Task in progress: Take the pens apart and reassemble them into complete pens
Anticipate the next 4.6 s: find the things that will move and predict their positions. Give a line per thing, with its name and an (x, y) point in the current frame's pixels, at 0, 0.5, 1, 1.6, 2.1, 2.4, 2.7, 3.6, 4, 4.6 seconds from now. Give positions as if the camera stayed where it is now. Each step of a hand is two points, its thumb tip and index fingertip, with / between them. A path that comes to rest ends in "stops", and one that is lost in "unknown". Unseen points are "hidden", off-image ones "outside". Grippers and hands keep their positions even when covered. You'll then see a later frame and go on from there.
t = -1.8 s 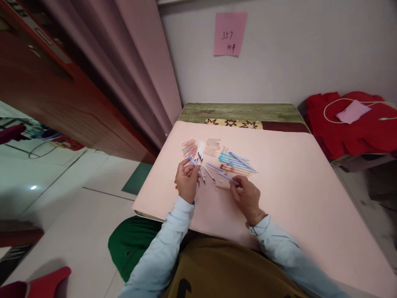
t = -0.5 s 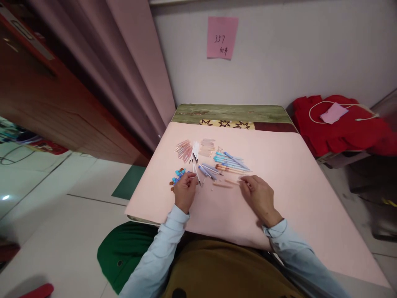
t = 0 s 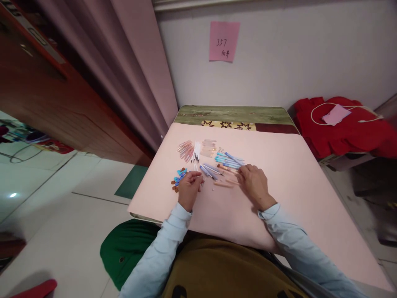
peach pen with brown grip: (231, 171) (220, 185) (219, 184) (219, 178) (227, 176) (227, 174) (232, 173) (235, 184) stops
brown pen grip section: hidden hidden hidden hidden (202, 166) (204, 167) (203, 168) (192, 179) stops
left hand: (205, 177)/(202, 174) (217, 178)/(217, 178) (215, 177)/(215, 177) (214, 171)/(213, 172) (210, 169)/(206, 168) (209, 172)/(200, 159) (208, 171)/(200, 160) (206, 200)/(206, 193) (202, 207)/(205, 203) (208, 191)/(211, 189)
right hand: (239, 174)/(241, 175) (223, 185)/(217, 198) (223, 183)/(217, 194) (219, 182)/(221, 183) (224, 175)/(225, 174) (227, 174)/(228, 172) (231, 172)/(232, 171) (239, 237)/(236, 236) (244, 230)/(248, 237) (249, 236)/(251, 240)

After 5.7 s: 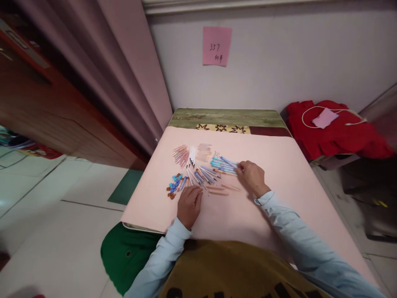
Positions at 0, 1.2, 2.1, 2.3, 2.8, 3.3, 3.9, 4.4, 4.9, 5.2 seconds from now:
periwinkle blue pen: (231, 163) (209, 186) (210, 179) (218, 178) (223, 180) (212, 174) hidden hidden hidden hidden
peach pen with brown grip: (226, 172) (226, 172) (226, 172) hidden hidden hidden (226, 173) (226, 173) (213, 191) (210, 186)
left hand: (200, 194)/(203, 191) (204, 176)/(205, 178) (199, 172)/(197, 172) (200, 175)/(197, 175) (194, 177)/(186, 169) (194, 179)/(189, 171) (192, 179)/(189, 175) (203, 179)/(202, 179) (212, 185)/(212, 181) (210, 185)/(211, 183)
right hand: (238, 168)/(240, 169) (212, 184)/(208, 195) (216, 182)/(215, 188) (218, 182)/(219, 182) (223, 181)/(224, 179) (217, 179)/(217, 174) (235, 175)/(236, 175) (233, 178)/(233, 178) (218, 194)/(211, 202) (213, 195)/(210, 204)

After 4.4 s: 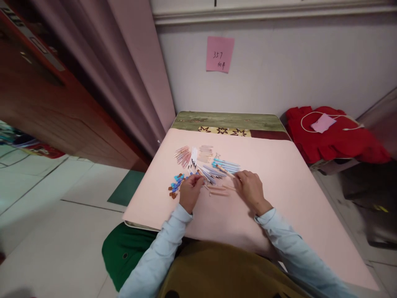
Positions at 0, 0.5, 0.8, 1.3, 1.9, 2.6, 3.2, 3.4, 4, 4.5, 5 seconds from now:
peach pen with brown grip: (227, 173) (215, 190) (211, 185) (213, 187) (213, 184) (219, 185) (226, 179) (229, 176) (220, 181) hidden hidden
periwinkle blue pen: hidden (233, 175) (233, 175) (233, 175) (233, 175) (233, 175) (233, 175) (233, 175) (233, 175) (229, 172) (220, 175)
left hand: (205, 178)/(204, 178) (214, 183)/(214, 180) (212, 183)/(213, 182) (211, 180)/(210, 179) (213, 177)/(213, 178) (205, 173)/(204, 175) (202, 176)/(199, 174) (200, 176)/(198, 176) (201, 177)/(195, 170) (199, 177)/(198, 178) (214, 179)/(214, 175)
right hand: (235, 178)/(234, 179) (220, 192)/(213, 199) (215, 193)/(212, 203) (217, 185)/(212, 197) (218, 184)/(216, 192) (217, 185)/(221, 188) (224, 179)/(226, 178) (229, 177)/(230, 176) (217, 182)/(218, 181) (235, 175)/(236, 174) (226, 178)/(225, 181)

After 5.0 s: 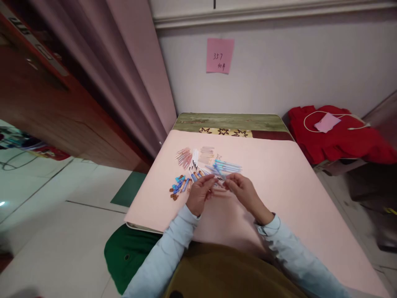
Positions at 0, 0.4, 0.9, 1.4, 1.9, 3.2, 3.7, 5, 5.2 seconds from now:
periwinkle blue pen: (221, 177) (212, 187) (208, 188) (208, 184) (208, 184) (225, 181) (221, 181) hidden hidden
light blue pen with turquoise grip: hidden (226, 172) (226, 172) (226, 172) (226, 172) (226, 172) (226, 172) (214, 177) (213, 184)
left hand: (215, 181)/(214, 177) (212, 182)/(214, 179) (210, 182)/(211, 183) (207, 180)/(208, 181) (204, 178)/(204, 179) (196, 181)/(190, 170) (206, 182)/(206, 171) (213, 178)/(212, 174) (213, 179)/(214, 176)
right hand: (227, 180)/(226, 182) (218, 189)/(216, 197) (214, 192)/(215, 198) (215, 188)/(216, 194) (215, 188)/(219, 194) (226, 182)/(226, 179) (224, 183)/(224, 179) (227, 187)/(228, 190) (221, 188)/(217, 196)

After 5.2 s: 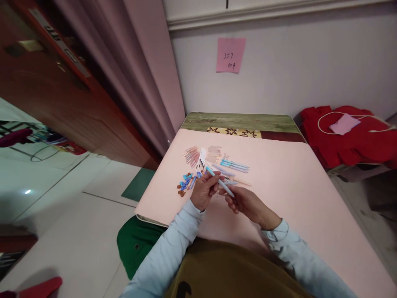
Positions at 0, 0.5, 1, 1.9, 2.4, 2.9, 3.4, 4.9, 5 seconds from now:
light blue pen with turquoise grip: (220, 182) (213, 180) (215, 181) (229, 176) (235, 175) (237, 174) hidden hidden hidden
light blue pen with turquoise grip: (234, 167) (234, 167) (234, 167) (234, 167) (234, 167) (234, 167) (232, 166) (216, 178) (216, 178)
left hand: (220, 176)/(221, 174) (214, 176)/(214, 177) (213, 174)/(213, 176) (208, 174)/(203, 162) (208, 174)/(204, 164) (203, 175)/(197, 169) (201, 176)/(197, 173) (216, 175)/(216, 173) (215, 174)/(216, 173)
right hand: (228, 186)/(224, 194) (218, 190)/(220, 194) (222, 182)/(221, 190) (228, 177)/(229, 174) (231, 176)/(231, 173) (235, 176)/(234, 172) (241, 171)/(241, 170) (219, 187)/(220, 190) (221, 183)/(220, 190)

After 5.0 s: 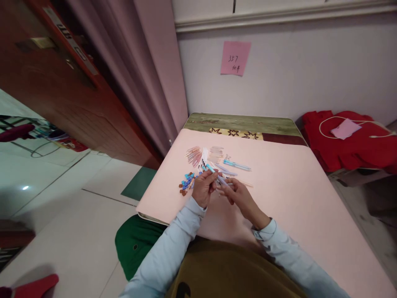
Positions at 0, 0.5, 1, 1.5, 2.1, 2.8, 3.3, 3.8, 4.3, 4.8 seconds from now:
light blue pen with turquoise grip: (219, 177) (224, 178) (233, 175) (231, 173) hidden hidden hidden hidden hidden hidden
turquoise pen grip section: hidden (207, 167) (205, 170) (204, 171) (202, 173) hidden hidden hidden hidden hidden
light blue pen with turquoise grip: (236, 166) (236, 166) (236, 166) (236, 166) (235, 164) (228, 170) (223, 184) (221, 182) (218, 179) (218, 176)
left hand: (218, 173)/(219, 172) (215, 170)/(214, 169) (210, 174)/(208, 173) (207, 177)/(202, 169) (204, 175)/(201, 172) (217, 172)/(214, 170) (219, 173)/(220, 173) (218, 172)/(216, 168) (216, 171)/(205, 159) (213, 168)/(204, 158)
right hand: (224, 182)/(223, 189) (226, 182)/(230, 188) (232, 177)/(232, 175) (231, 174)/(232, 172) (242, 167)/(240, 168) (237, 173)/(236, 175) (225, 181)/(218, 191) (224, 178)/(220, 188) (225, 178)/(220, 189) (223, 182)/(225, 187)

